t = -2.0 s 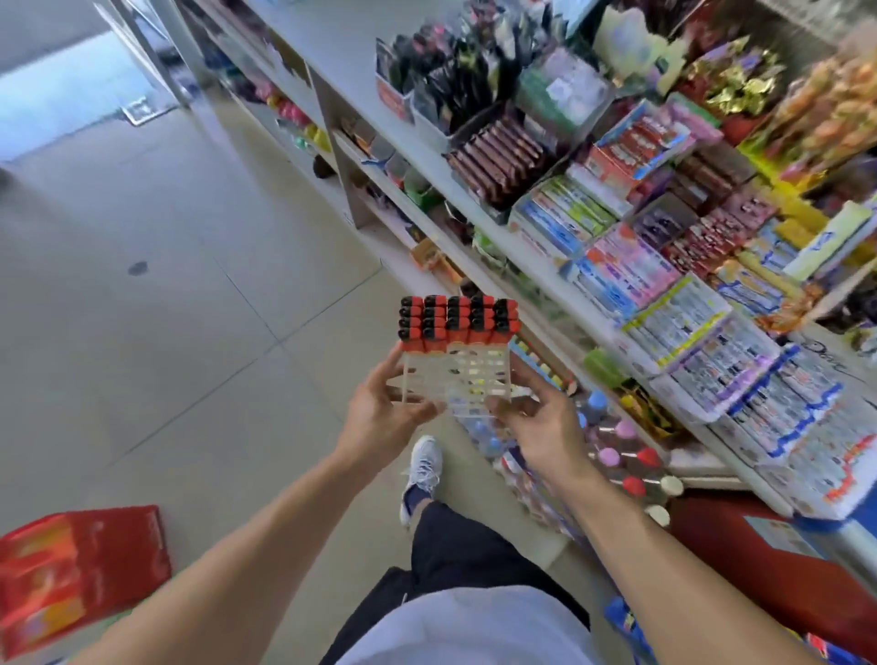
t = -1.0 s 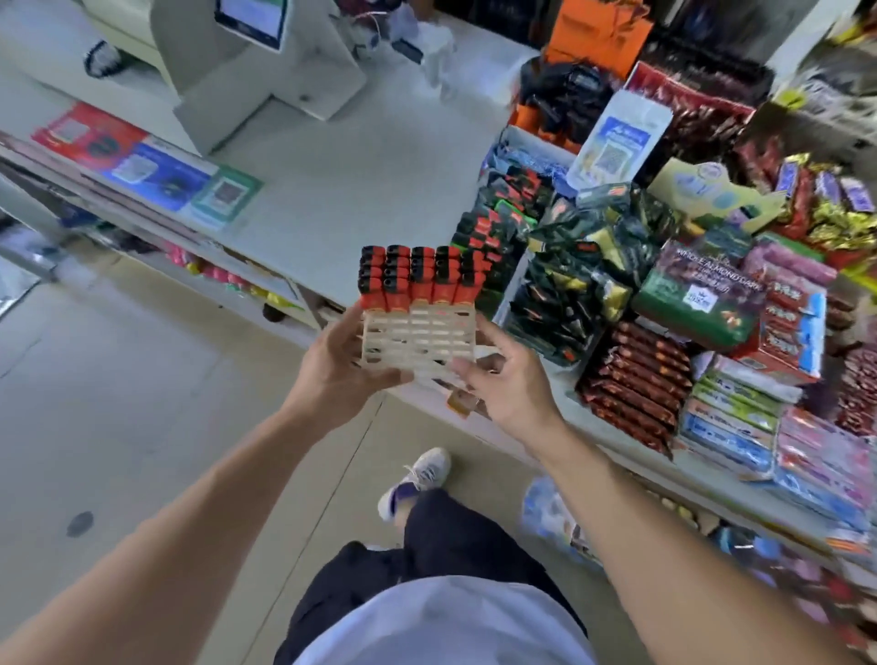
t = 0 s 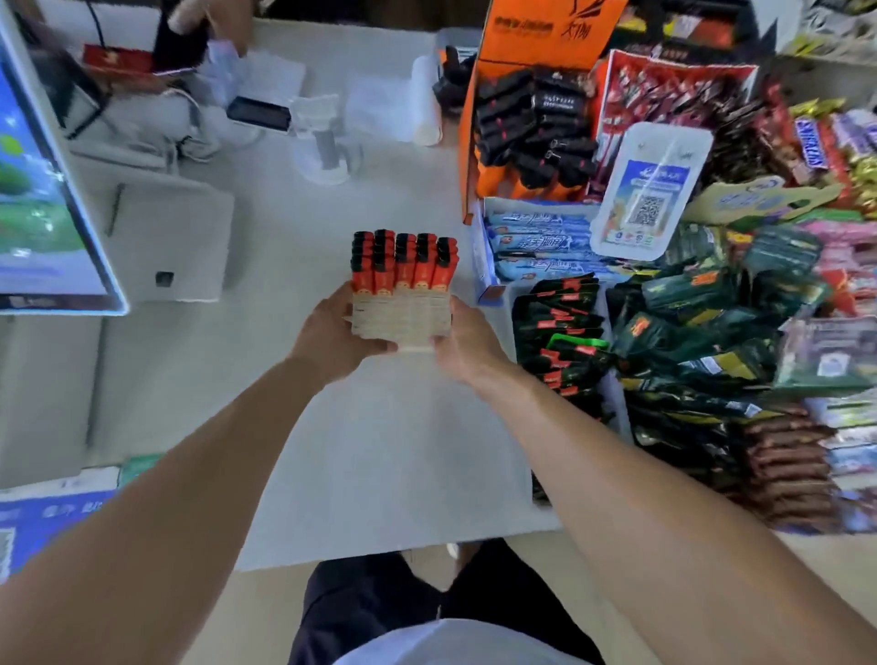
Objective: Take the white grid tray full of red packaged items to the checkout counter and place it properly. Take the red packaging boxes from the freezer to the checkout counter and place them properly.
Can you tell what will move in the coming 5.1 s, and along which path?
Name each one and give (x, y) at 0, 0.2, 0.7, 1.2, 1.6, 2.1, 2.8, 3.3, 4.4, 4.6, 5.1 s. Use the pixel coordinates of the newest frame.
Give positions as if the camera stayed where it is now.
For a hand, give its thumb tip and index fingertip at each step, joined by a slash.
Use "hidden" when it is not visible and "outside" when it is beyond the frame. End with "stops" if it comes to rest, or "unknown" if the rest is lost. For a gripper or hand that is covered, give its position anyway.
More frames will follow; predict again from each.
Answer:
white grid tray of red lighters: (403, 288) (404, 267) (401, 231) (412, 193) (419, 177) (419, 168) stops
left hand: (392, 352)/(376, 290) (397, 331)/(381, 276) (394, 294)/(376, 252) (399, 253)/(385, 211) (407, 229)/(385, 193) (405, 226)/(377, 173) (449, 259)/(435, 216) (763, 440)/(760, 373) outside outside outside
right hand: (435, 334)/(426, 309) (435, 310)/(428, 290) (427, 299)/(430, 257) (429, 264)/(442, 222) (431, 270)/(440, 222) (433, 266)/(439, 212) (479, 259)/(494, 216) (830, 493)/(843, 445) outside outside outside

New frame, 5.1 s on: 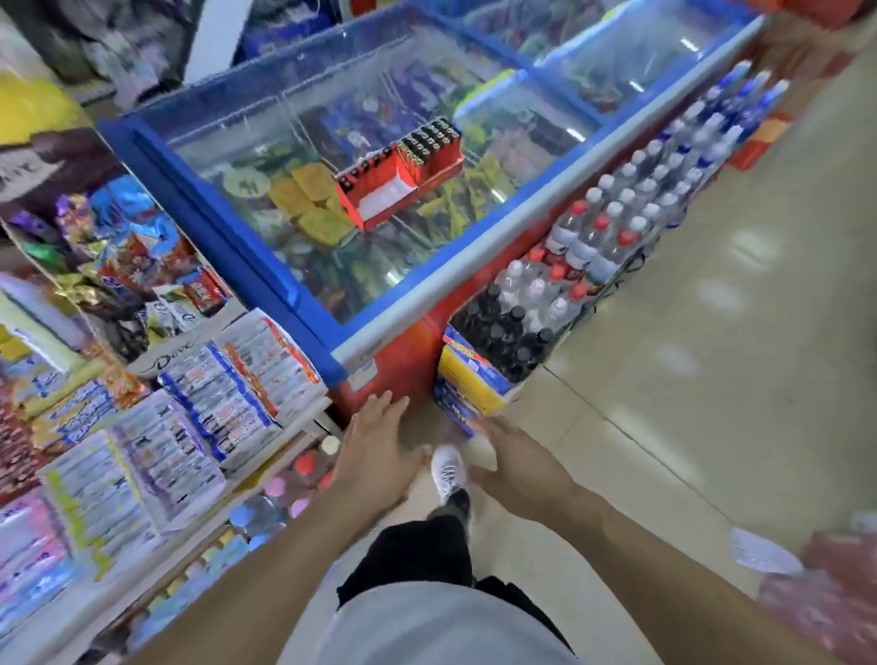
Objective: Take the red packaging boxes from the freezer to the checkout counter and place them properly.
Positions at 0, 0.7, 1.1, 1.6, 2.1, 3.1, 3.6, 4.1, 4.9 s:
mostly empty red lighter box: (375, 189) (375, 189) (382, 201) (394, 238) (421, 336) outside outside outside outside
left hand: (426, 442)/(403, 392) (386, 245)/(346, 228) (378, 229)/(345, 208) (398, 267)/(355, 252) (435, 378)/(383, 352) outside outside outside outside
right hand: (464, 463)/(470, 412) (408, 228)/(401, 201) (410, 228)/(399, 216) (424, 232)/(424, 230) (455, 334)/(445, 309) outside outside outside outside

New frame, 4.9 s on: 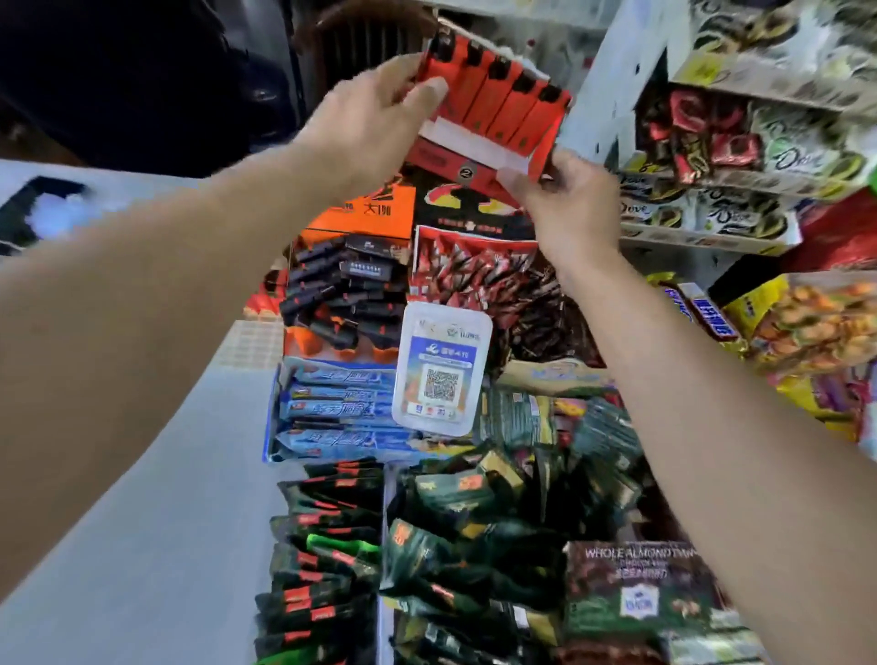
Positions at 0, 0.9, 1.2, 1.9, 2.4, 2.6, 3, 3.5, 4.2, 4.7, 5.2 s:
mostly empty red lighter box: (486, 117) (438, 149) (433, 153) (425, 152) stops
left hand: (437, 75)/(429, 58) (374, 119)/(367, 139) (350, 130)/(348, 153) (555, 261)/(553, 208) outside outside outside outside outside outside outside
right hand: (501, 171)/(510, 159) (449, 188)/(458, 168) (459, 179)/(454, 163) (602, 305)/(610, 273) outside outside outside outside outside outside outside

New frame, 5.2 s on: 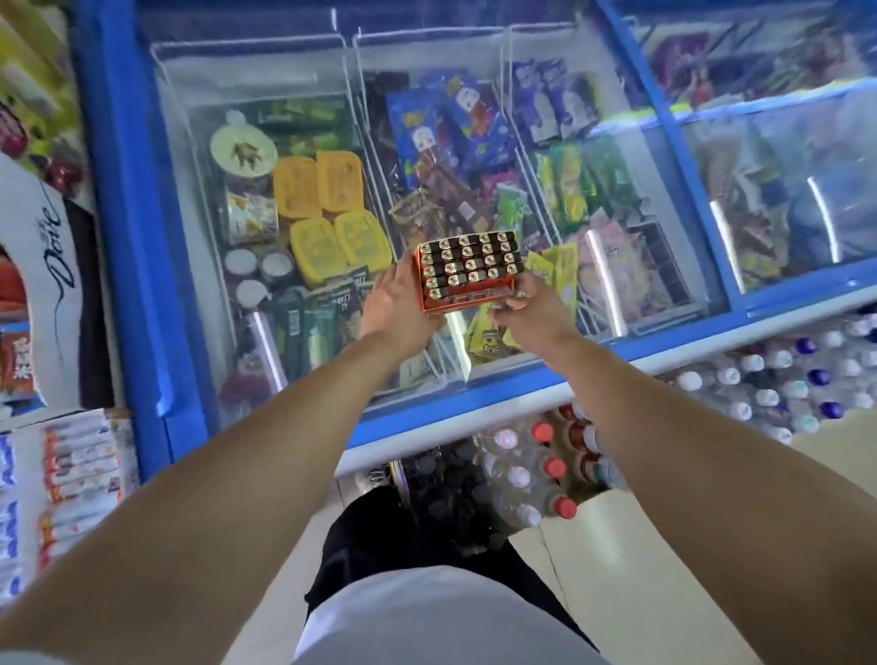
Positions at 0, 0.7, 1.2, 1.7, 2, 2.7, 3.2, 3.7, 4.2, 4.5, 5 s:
full red box of gold-topped lighters: (469, 270) (448, 341) (431, 411) outside outside outside outside hidden hidden outside outside
left hand: (444, 315)/(407, 247) (419, 375)/(387, 313) (407, 459)/(356, 385) outside outside outside outside unknown
right hand: (490, 318)/(500, 287) (456, 375)/(476, 332) (447, 451)/(461, 391) outside/(318, 595) outside outside outside unknown

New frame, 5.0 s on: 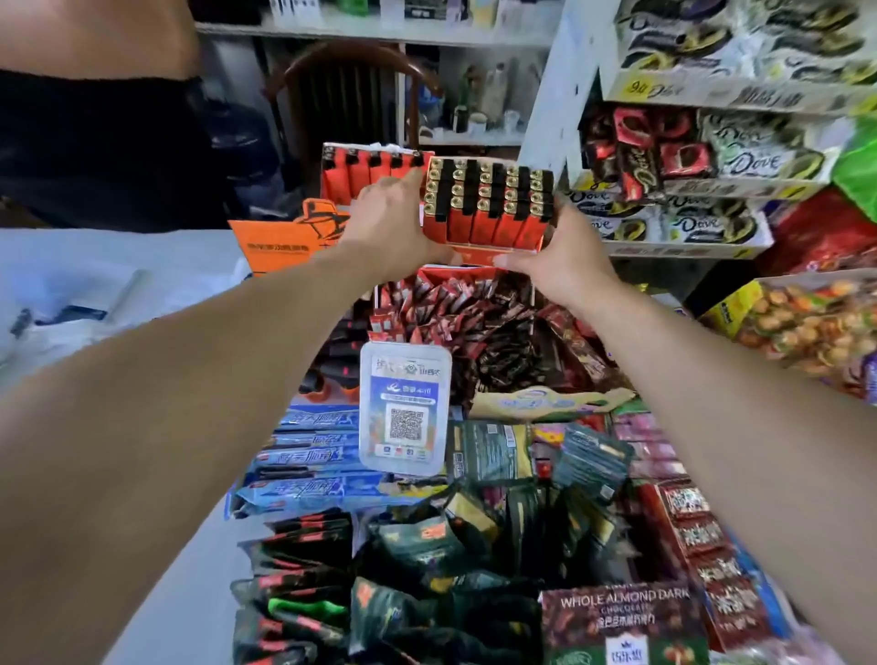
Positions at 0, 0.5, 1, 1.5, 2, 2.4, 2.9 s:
left hand: (465, 258)/(414, 179) (468, 256)/(425, 178) (463, 248)/(422, 176) (450, 270)/(424, 221) (447, 276)/(429, 226) (444, 287)/(421, 208) (450, 288)/(432, 220)
right hand: (493, 258)/(528, 206) (495, 256)/(546, 195) (507, 241)/(540, 191) (514, 255)/(563, 182) (492, 235)/(556, 174) (500, 252)/(555, 180) (479, 277)/(497, 236)

